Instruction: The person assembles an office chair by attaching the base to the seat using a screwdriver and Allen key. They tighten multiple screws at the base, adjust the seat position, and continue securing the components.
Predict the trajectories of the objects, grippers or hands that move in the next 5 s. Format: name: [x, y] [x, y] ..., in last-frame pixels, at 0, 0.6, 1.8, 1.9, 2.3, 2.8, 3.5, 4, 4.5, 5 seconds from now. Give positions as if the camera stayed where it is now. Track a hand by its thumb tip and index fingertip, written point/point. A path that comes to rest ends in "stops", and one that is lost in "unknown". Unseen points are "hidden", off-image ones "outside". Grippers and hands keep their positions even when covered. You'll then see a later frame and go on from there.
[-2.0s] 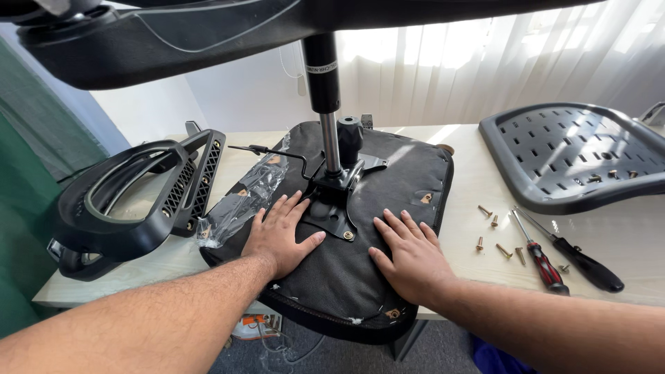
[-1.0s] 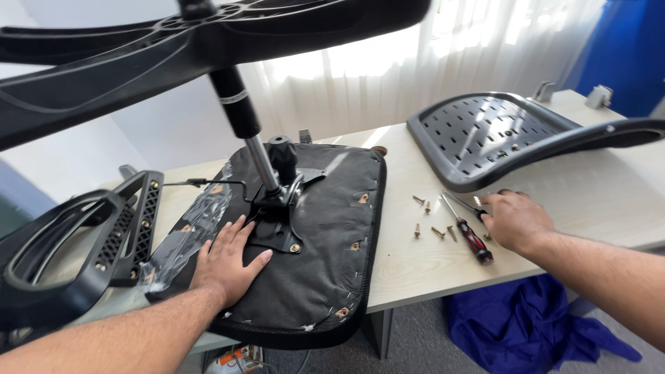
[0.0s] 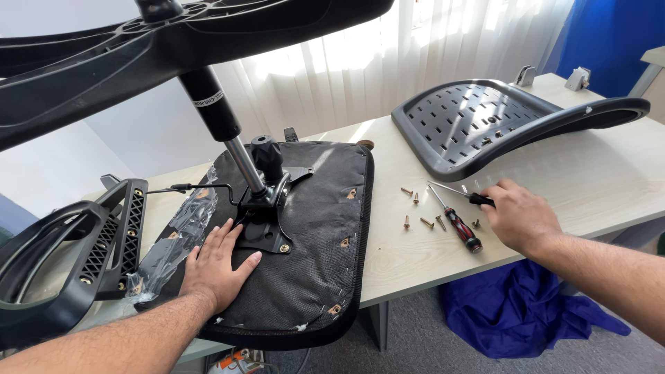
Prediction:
black-handled screwdriver: [481, 199] [312, 193] [238, 198] [239, 198] [236, 199] [220, 207] [219, 204] [217, 205] [216, 207] [225, 199]
right hand: [484, 206]/[485, 196] [332, 183]/[331, 183] [242, 177]/[262, 170] [242, 177]/[262, 170] [238, 181]/[263, 174] [226, 193]/[238, 174] [231, 201]/[244, 187] [236, 201]/[238, 193] [220, 190]/[234, 190] [228, 178]/[242, 180]

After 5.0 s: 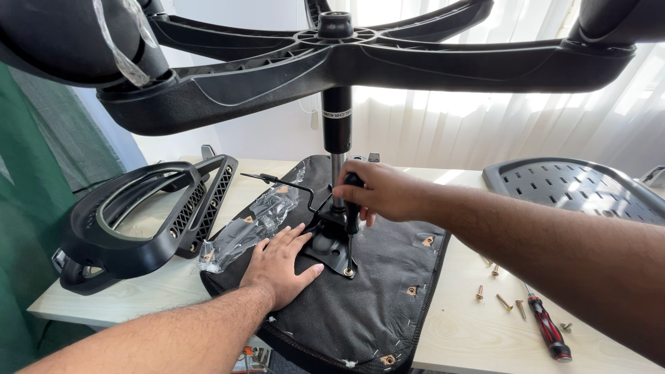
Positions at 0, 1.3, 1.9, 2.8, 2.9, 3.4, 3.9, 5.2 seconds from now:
right hand: [335, 189]/[343, 194] [335, 188]/[345, 193] [335, 190]/[344, 194] [334, 190]/[344, 194] [334, 192]/[344, 194] [333, 204]/[341, 202] [327, 203]/[346, 206] [334, 203]/[348, 201]

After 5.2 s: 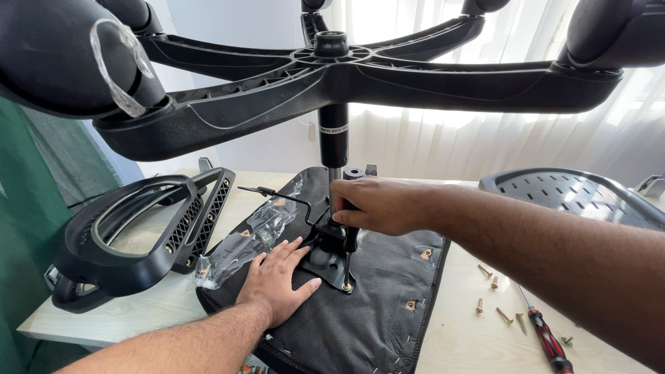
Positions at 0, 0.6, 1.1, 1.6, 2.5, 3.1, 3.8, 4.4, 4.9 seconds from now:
right hand: [332, 218]/[346, 215] [330, 217]/[343, 213] [319, 227]/[334, 221] [328, 223]/[323, 202] [334, 215]/[328, 195] [349, 203]/[346, 196] [346, 212]/[346, 194] stops

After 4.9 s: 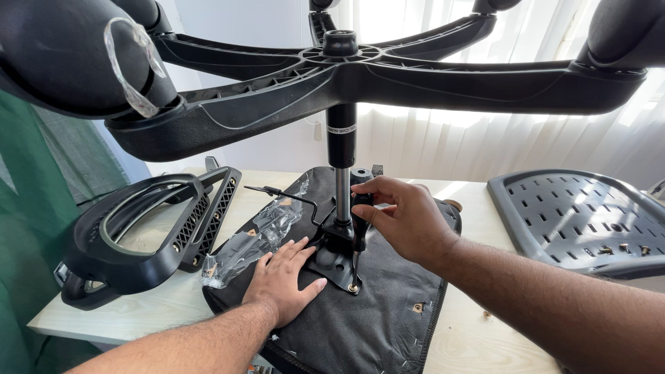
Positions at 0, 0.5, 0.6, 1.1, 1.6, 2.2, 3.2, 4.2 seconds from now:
right hand: [357, 211]/[356, 193] [352, 212]/[352, 194] [350, 212]/[351, 193] [350, 212]/[349, 193] [351, 211]/[350, 191] [353, 209]/[347, 198] [353, 210]/[355, 202] [345, 210]/[347, 203]

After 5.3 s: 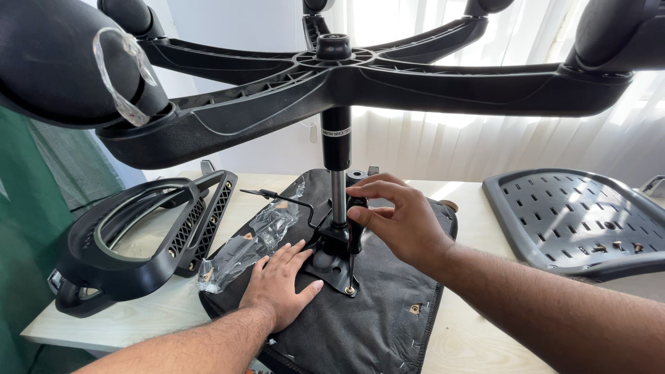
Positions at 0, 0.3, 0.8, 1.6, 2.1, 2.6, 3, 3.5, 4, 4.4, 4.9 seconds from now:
right hand: [354, 207]/[348, 194] [362, 203]/[356, 189] [351, 212]/[346, 193] [353, 205]/[345, 193] [357, 202]/[360, 188] [351, 209]/[354, 197] [347, 209]/[356, 196] [364, 200]/[356, 189] [358, 206]/[355, 193] [346, 219]/[348, 203] [352, 203]/[343, 197]

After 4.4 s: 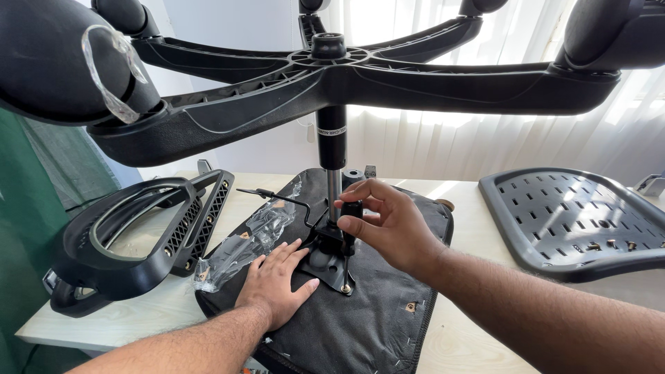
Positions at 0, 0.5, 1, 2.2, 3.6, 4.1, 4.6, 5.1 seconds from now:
right hand: [342, 218]/[344, 202] [347, 202]/[339, 196] [336, 210]/[333, 195] [350, 205]/[351, 194] [344, 199]/[344, 193] [340, 207]/[338, 196] [349, 199]/[339, 188] [343, 197]/[336, 188]

